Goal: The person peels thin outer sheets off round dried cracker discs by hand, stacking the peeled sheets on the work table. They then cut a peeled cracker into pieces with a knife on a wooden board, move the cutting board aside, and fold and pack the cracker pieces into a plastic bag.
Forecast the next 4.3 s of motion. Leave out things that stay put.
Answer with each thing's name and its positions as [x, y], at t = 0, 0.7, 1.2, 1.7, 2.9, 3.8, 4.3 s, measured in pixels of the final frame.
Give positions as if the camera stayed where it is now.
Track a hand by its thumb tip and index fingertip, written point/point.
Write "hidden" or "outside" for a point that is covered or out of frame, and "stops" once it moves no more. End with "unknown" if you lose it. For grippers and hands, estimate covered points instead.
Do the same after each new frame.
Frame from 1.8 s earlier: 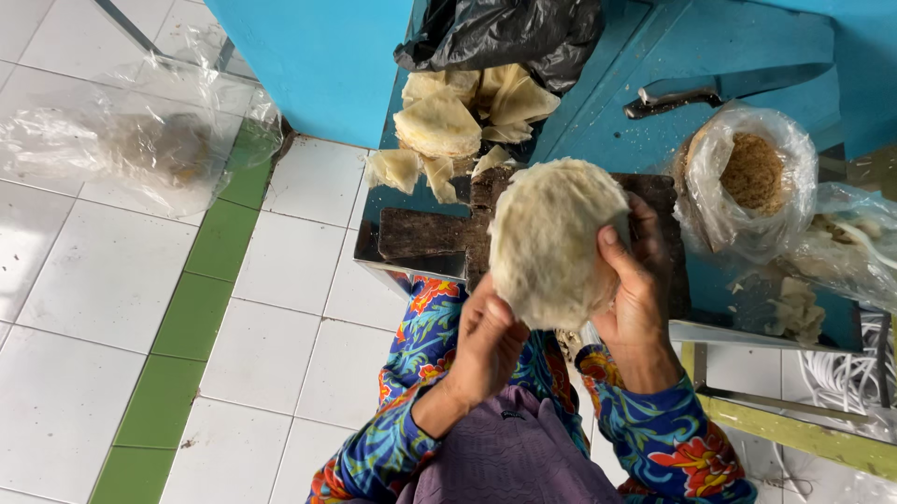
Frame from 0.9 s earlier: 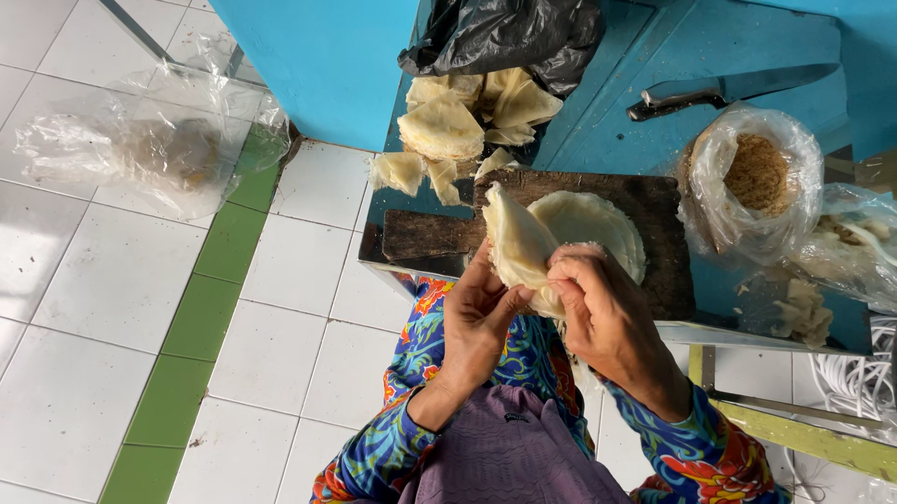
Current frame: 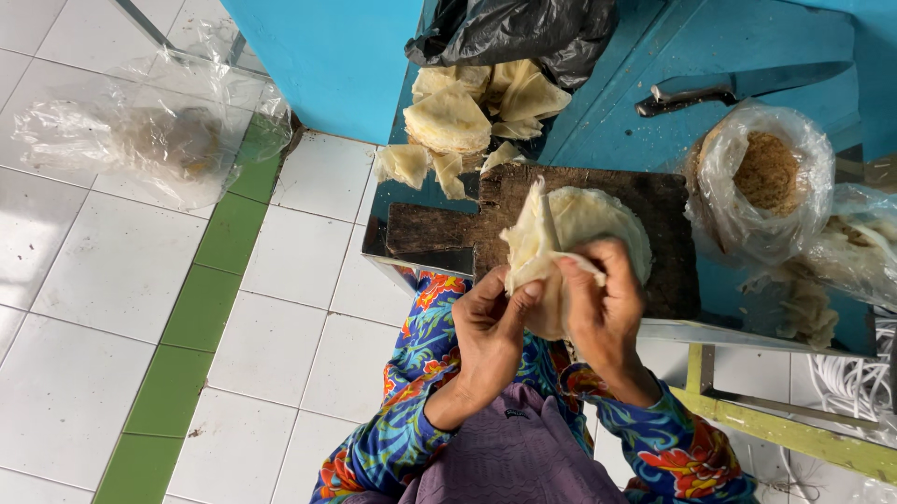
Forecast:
stack of round pale cracker sheets: [533, 252] [413, 266] [395, 260] [443, 262] [519, 230] [503, 225] [493, 233]
thin round cracker sheet: [568, 280] [691, 230] [576, 255] [577, 252] [589, 238] stops
left hand: [533, 289]/[537, 272] [373, 296]/[375, 270] [352, 286]/[354, 261] [407, 275]/[411, 246] [524, 283]/[512, 240] [528, 296]/[505, 249] [510, 288]/[502, 249]
right hand: [568, 258]/[570, 255] [736, 189]/[728, 175] [604, 227]/[609, 222] [616, 251]/[642, 214] [555, 293]/[555, 282] [530, 302]/[531, 293] [531, 299]/[535, 292]

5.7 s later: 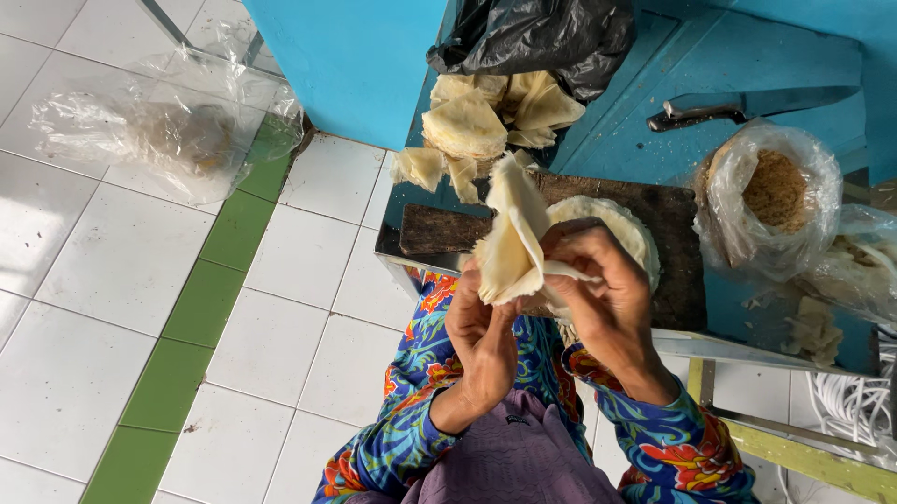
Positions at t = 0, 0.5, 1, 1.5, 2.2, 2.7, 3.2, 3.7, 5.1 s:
stack of round pale cracker sheets: [510, 235] [512, 242] [520, 243] [505, 261] [420, 262] [410, 251] [420, 243] [433, 246] [554, 252]
thin round cracker sheet: [563, 273] [563, 269] [549, 270] [563, 258] [735, 237] [584, 261] [577, 233] [581, 258] hidden
left hand: [513, 293]/[496, 258] [501, 293]/[503, 274] [506, 306]/[492, 270] [494, 295]/[499, 273] [373, 285]/[387, 267] [364, 273]/[375, 252] [374, 266]/[385, 241] [389, 263]/[400, 244] [513, 288]/[531, 259]
right hand: [543, 270]/[549, 258] [572, 252]/[586, 243] [547, 274]/[539, 261] [553, 258]/[558, 218] [755, 198]/[758, 194] [615, 250]/[624, 230] [610, 230]/[615, 201] [613, 259]/[634, 231] [583, 246]/[627, 190]

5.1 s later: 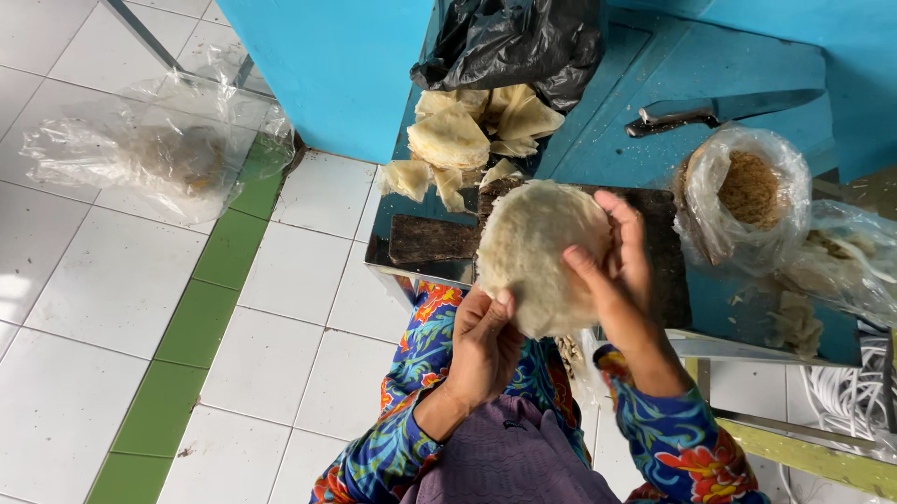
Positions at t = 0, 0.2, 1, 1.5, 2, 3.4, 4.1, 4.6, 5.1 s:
stack of round pale cracker sheets: [541, 256] [525, 251] [536, 260] [534, 290] [385, 268] [430, 270] [534, 267] [540, 255] [528, 247]
thin round cracker sheet: hidden hidden [569, 275] [609, 280] [658, 260] [572, 263] [600, 236] stops
left hand: [503, 293]/[520, 263] [500, 288]/[519, 261] [533, 292]/[534, 257] [514, 284]/[521, 270] [348, 290]/[353, 282] [393, 281]/[400, 265] [493, 286]/[496, 243] [511, 293]/[517, 255] [526, 311]/[517, 254]
right hand: [569, 249]/[609, 193] [539, 321]/[548, 285] [599, 275]/[590, 275] [624, 248]/[627, 235] [670, 233]/[669, 206] [609, 247]/[625, 251] [549, 269]/[565, 203] [563, 254]/[605, 193] [548, 315]/[555, 295]

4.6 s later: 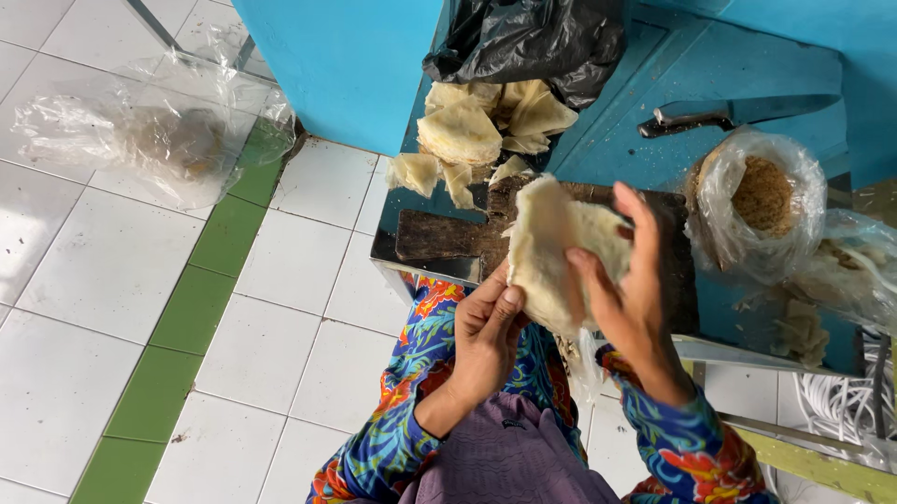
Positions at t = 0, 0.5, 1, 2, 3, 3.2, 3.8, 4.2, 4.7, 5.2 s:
stack of round pale cracker sheets: [547, 255] [536, 247] [536, 247] [528, 275] [393, 269] [396, 269] [411, 272] stops
thin round cracker sheet: hidden hidden hidden [598, 253] [586, 259] [578, 263] [578, 263] [582, 264] [583, 262] [589, 260]
left hand: [515, 292]/[523, 254] [530, 311]/[523, 253] [533, 301]/[520, 242] [515, 278]/[520, 256] [352, 283]/[355, 258] [359, 280]/[365, 256] [373, 281]/[379, 255] stops
right hand: [570, 255]/[617, 195] [553, 316]/[561, 297] [560, 314]/[561, 300] [636, 241]/[625, 232] [617, 232]/[614, 232] [603, 247]/[609, 234] [605, 263]/[632, 254] [615, 262]/[635, 270] [608, 265]/[636, 263] [622, 258]/[636, 250]

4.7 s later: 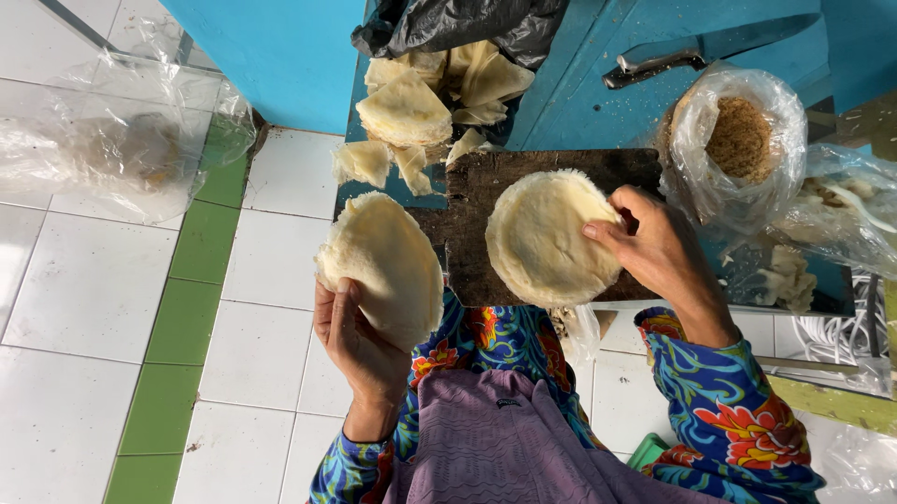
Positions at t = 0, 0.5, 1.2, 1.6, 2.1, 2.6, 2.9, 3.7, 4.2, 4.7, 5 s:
stack of round pale cracker sheets: [381, 269] [379, 269] [390, 270] [391, 271] [392, 273] [400, 272] [532, 269] [509, 227] [515, 229] [504, 236] [497, 254]
left hand: [345, 282]/[349, 254] [342, 285]/[346, 258] [356, 281]/[361, 253] [357, 282]/[360, 255] [360, 285]/[363, 254] [370, 281]/[379, 259] [486, 273]/[496, 246] [472, 259]/[480, 225] [522, 291]/[497, 232] [517, 292]/[495, 252] [505, 286]/[491, 267]
right hand: [588, 230]/[617, 223] [602, 220]/[616, 209] [542, 287]/[550, 253] [551, 279]/[558, 257] [554, 270]/[558, 258] [542, 282]/[547, 257] [562, 233]/[569, 182] [528, 318]/[532, 293] [539, 314]/[547, 305] [529, 323]/[534, 317] [533, 309]/[541, 290]

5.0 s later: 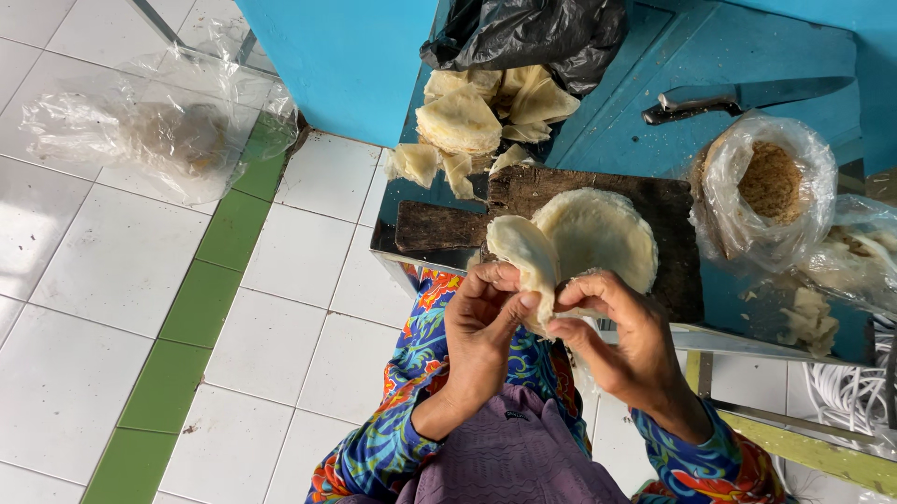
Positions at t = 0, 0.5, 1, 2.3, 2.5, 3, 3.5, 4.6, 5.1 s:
stack of round pale cracker sheets: [526, 263] [524, 270] [533, 260] [499, 297] [503, 297] [429, 274] [398, 266] [436, 260] [443, 260]
thin round cracker sheet: hidden hidden hidden [537, 276] [556, 286] [671, 237] [587, 254] [594, 249] [594, 250]
left hand: [530, 295]/[517, 276] [524, 306]/[511, 284] [534, 314]/[527, 286] [484, 298]/[486, 280] [479, 312]/[486, 305] [378, 313]/[389, 284] [355, 303]/[360, 275] [387, 282]/[399, 260] [399, 279]/[411, 259]
right hand: [555, 320]/[565, 303] [572, 307]/[571, 296] [556, 317]/[559, 302] [561, 278]/[563, 267] [563, 278]/[564, 256] [702, 216]/[705, 205] [609, 239]/[620, 214] [583, 301]/[584, 284] [587, 291]/[579, 279]

